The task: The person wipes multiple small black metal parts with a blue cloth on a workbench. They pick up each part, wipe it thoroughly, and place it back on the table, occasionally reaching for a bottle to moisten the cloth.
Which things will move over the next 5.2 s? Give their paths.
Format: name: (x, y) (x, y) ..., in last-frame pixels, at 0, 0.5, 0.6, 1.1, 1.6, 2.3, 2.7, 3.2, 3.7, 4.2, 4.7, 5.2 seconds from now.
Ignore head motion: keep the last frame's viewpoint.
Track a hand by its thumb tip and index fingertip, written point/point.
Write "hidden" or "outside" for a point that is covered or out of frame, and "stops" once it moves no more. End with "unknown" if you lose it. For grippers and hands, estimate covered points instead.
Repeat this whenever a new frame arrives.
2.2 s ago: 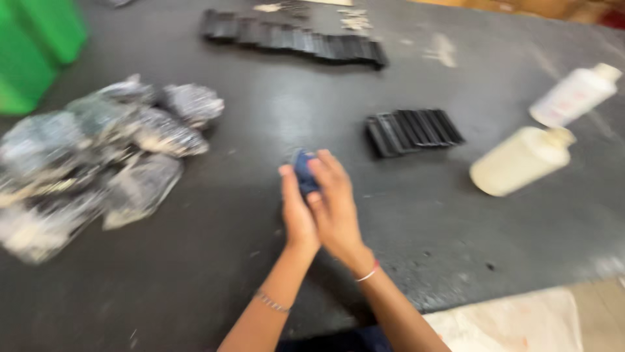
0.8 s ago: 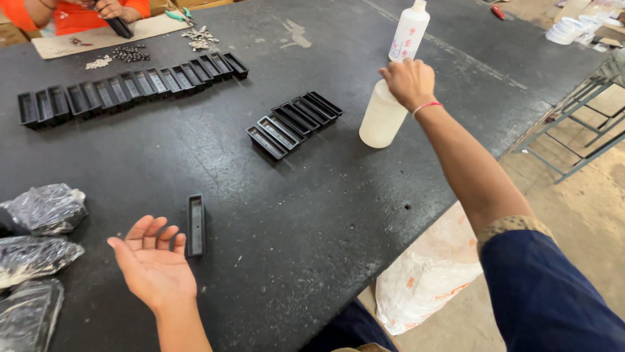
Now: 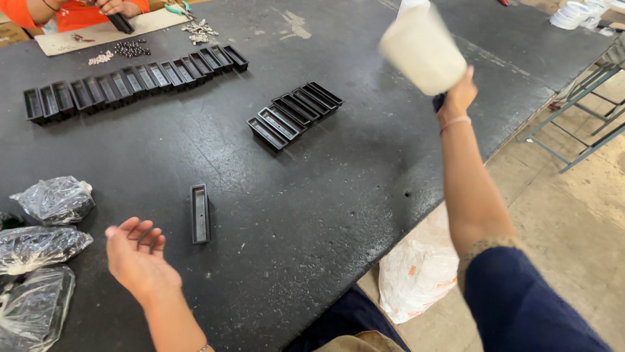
blue cloth: (439, 102) (406, 54) (399, 43) (257, 154) (248, 169) (216, 176) (212, 250) (204, 195) (228, 182) (207, 200) (213, 213) (213, 235)
cream plastic bottle: (424, 53) (394, 96) (390, 95) (345, 116) stops
black rectangular metal part: (200, 213) (200, 213) (200, 213) (192, 203) (185, 197) (225, 217) (188, 213) (218, 220) (198, 214) (224, 213) (175, 216) (163, 218)
left hand: (113, 231)/(132, 224) (186, 220)/(140, 212) (208, 232)/(153, 215) (199, 215)/(178, 213) (151, 210)/(165, 205) (205, 187)/(217, 189) (158, 194)/(174, 191) (187, 189)/(203, 187) (169, 190)/(186, 191) (196, 189)/(203, 183) (135, 203)/(153, 200) (122, 214)/(141, 206)
right hand: (473, 56)/(451, 61) (398, 33)/(409, 34) (400, 7)/(397, 16) (262, 120)/(238, 134) (248, 162)/(236, 154) (226, 182)/(214, 169) (234, 236)/(217, 242) (228, 199)/(209, 196) (234, 184)/(224, 172) (229, 205)/(212, 201) (228, 209)/(213, 203) (231, 227)/(214, 225)

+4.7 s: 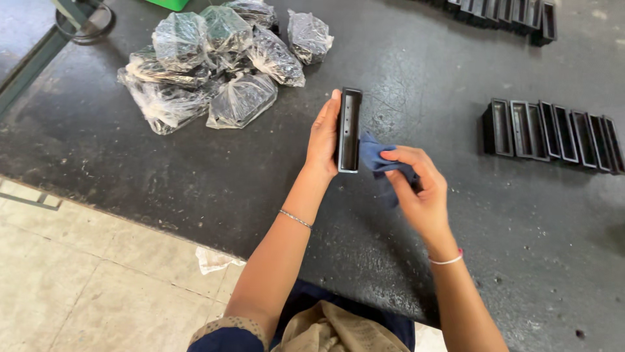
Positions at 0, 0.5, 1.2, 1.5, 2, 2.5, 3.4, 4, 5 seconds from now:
blue cloth: (379, 160) (362, 178) (368, 179) (427, 164) (400, 145) (417, 165) (395, 166) (388, 169) (411, 159)
black rectangular metal part: (349, 131) (341, 124) (366, 145) (363, 148) (377, 176) (356, 141) (350, 137) (354, 138) (377, 163)
left hand: (336, 93)/(347, 103) (321, 93)/(336, 99) (363, 108)/(373, 120) (359, 107)/(371, 122) (390, 132)/(397, 138) (348, 103)/(366, 114) (339, 107)/(358, 108) (339, 104)/(360, 112) (382, 128)/(405, 124)
right hand: (391, 170)/(389, 155) (380, 187)/(373, 173) (389, 193)/(377, 180) (432, 163)/(431, 150) (405, 168)/(402, 153) (420, 164)/(423, 147) (402, 166)/(394, 158) (395, 171)/(387, 162) (417, 160)/(422, 136)

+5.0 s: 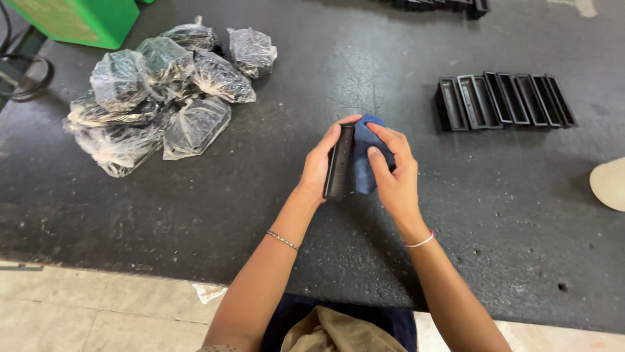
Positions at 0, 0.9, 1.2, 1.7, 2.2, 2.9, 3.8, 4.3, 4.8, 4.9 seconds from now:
blue cloth: (367, 152) (337, 173) (341, 167) (349, 159) (323, 172) (361, 155) (361, 158) (368, 135) (345, 133) (333, 154)
black rectangular metal part: (339, 161) (274, 131) (294, 136) (307, 140) (321, 149) (299, 142) (303, 139) (335, 150) (333, 147) (308, 135)
left hand: (336, 126)/(358, 118) (248, 103)/(266, 80) (265, 102)/(291, 89) (286, 104)/(307, 98) (314, 110)/(327, 124) (279, 104)/(304, 119) (276, 105)/(306, 105) (318, 117)/(335, 108) (322, 123)/(323, 107) (288, 111)/(288, 95)
right hand: (373, 151)/(372, 127) (345, 177)/(331, 165) (346, 170)/(336, 157) (354, 159)/(346, 144) (343, 190)/(326, 180) (368, 160)/(359, 151) (368, 158)/(358, 148) (371, 154)/(372, 125) (348, 171)/(343, 142) (344, 181)/(334, 157)

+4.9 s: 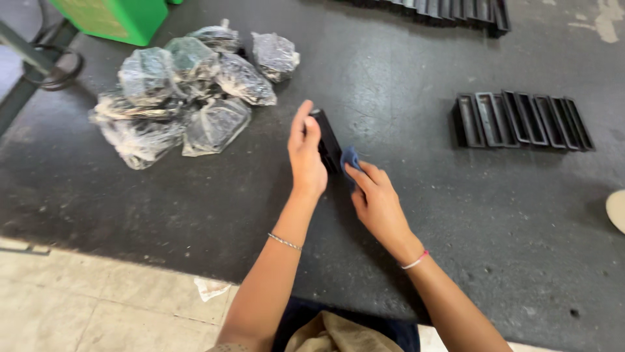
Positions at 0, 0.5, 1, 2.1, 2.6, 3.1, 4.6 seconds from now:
blue cloth: (350, 162) (380, 158) (430, 145) (531, 151) (532, 152) (534, 153) (553, 160)
black rectangular metal part: (326, 142) (303, 137) (311, 150) (322, 163) (330, 164) (330, 163) (413, 61)
left hand: (309, 117)/(309, 101) (270, 104)/(300, 93) (290, 105)/(321, 102) (319, 116)/(344, 126) (319, 120)/(349, 120) (318, 123)/(341, 125) (428, 91)/(414, 79)
right hand: (359, 190)/(351, 165) (388, 170)/(380, 148) (439, 153)/(436, 131) (537, 159)/(549, 134) (538, 159)/(549, 134) (539, 160)/(552, 134) (557, 167)/(575, 148)

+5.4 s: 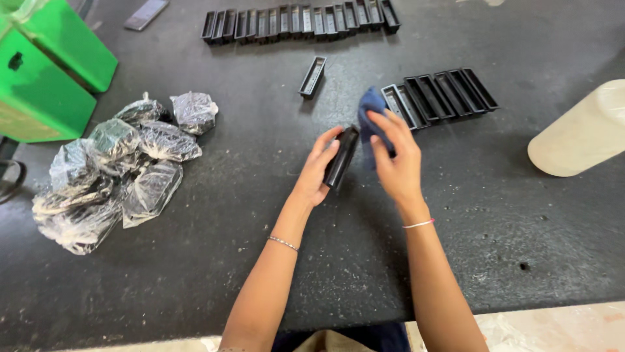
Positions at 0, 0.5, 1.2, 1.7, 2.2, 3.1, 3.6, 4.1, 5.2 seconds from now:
blue cloth: (372, 119) (304, 144) (298, 153) (305, 150) (255, 230) (245, 232) (309, 149) (329, 146) (310, 149)
black rectangular metal part: (341, 158) (322, 147) (308, 195) (310, 191) (260, 169) (258, 168) (302, 189) (288, 180) (302, 191)
left hand: (334, 144)/(340, 135) (313, 136)/(323, 123) (300, 172)/(308, 158) (302, 166)/(312, 153) (247, 153)/(263, 135) (242, 152)/(257, 134) (297, 165)/(307, 153) (275, 161)/(287, 147) (295, 168)/(304, 156)
right hand: (376, 139)/(375, 117) (325, 167)/(308, 154) (318, 176)/(299, 163) (319, 168)/(303, 154) (286, 234)/(265, 232) (275, 238)/(253, 234) (317, 166)/(309, 151) (334, 156)/(328, 139) (318, 166)/(316, 151)

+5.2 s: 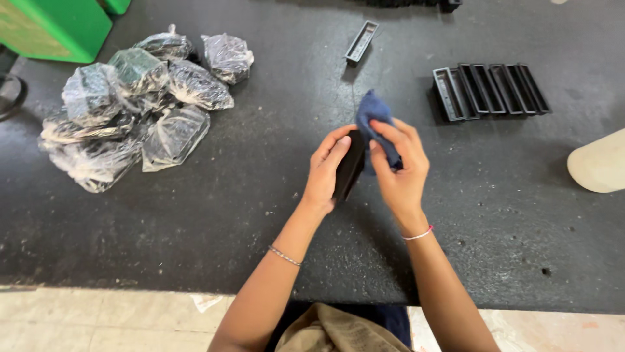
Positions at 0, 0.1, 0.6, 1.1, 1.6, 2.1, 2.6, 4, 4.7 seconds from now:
blue cloth: (375, 122) (354, 134) (337, 154) (321, 159) (362, 138) (368, 118) (308, 177) (333, 141) (362, 142)
black rectangular metal part: (349, 165) (341, 168) (308, 136) (297, 132) (303, 133) (352, 149) (274, 129) (325, 157) (300, 137)
left hand: (345, 139)/(355, 128) (338, 136)/(349, 125) (289, 125)/(299, 111) (277, 128)/(284, 117) (293, 123)/(297, 123) (341, 137)/(346, 117) (246, 121)/(254, 103) (316, 128)/(337, 128) (280, 117)/(302, 118)
right hand: (378, 142)/(383, 125) (358, 156)/(356, 142) (342, 174)/(339, 160) (323, 173)/(326, 157) (363, 148)/(367, 130) (363, 147)/(367, 119) (327, 191)/(314, 180) (343, 168)/(332, 151) (376, 155)/(362, 143)

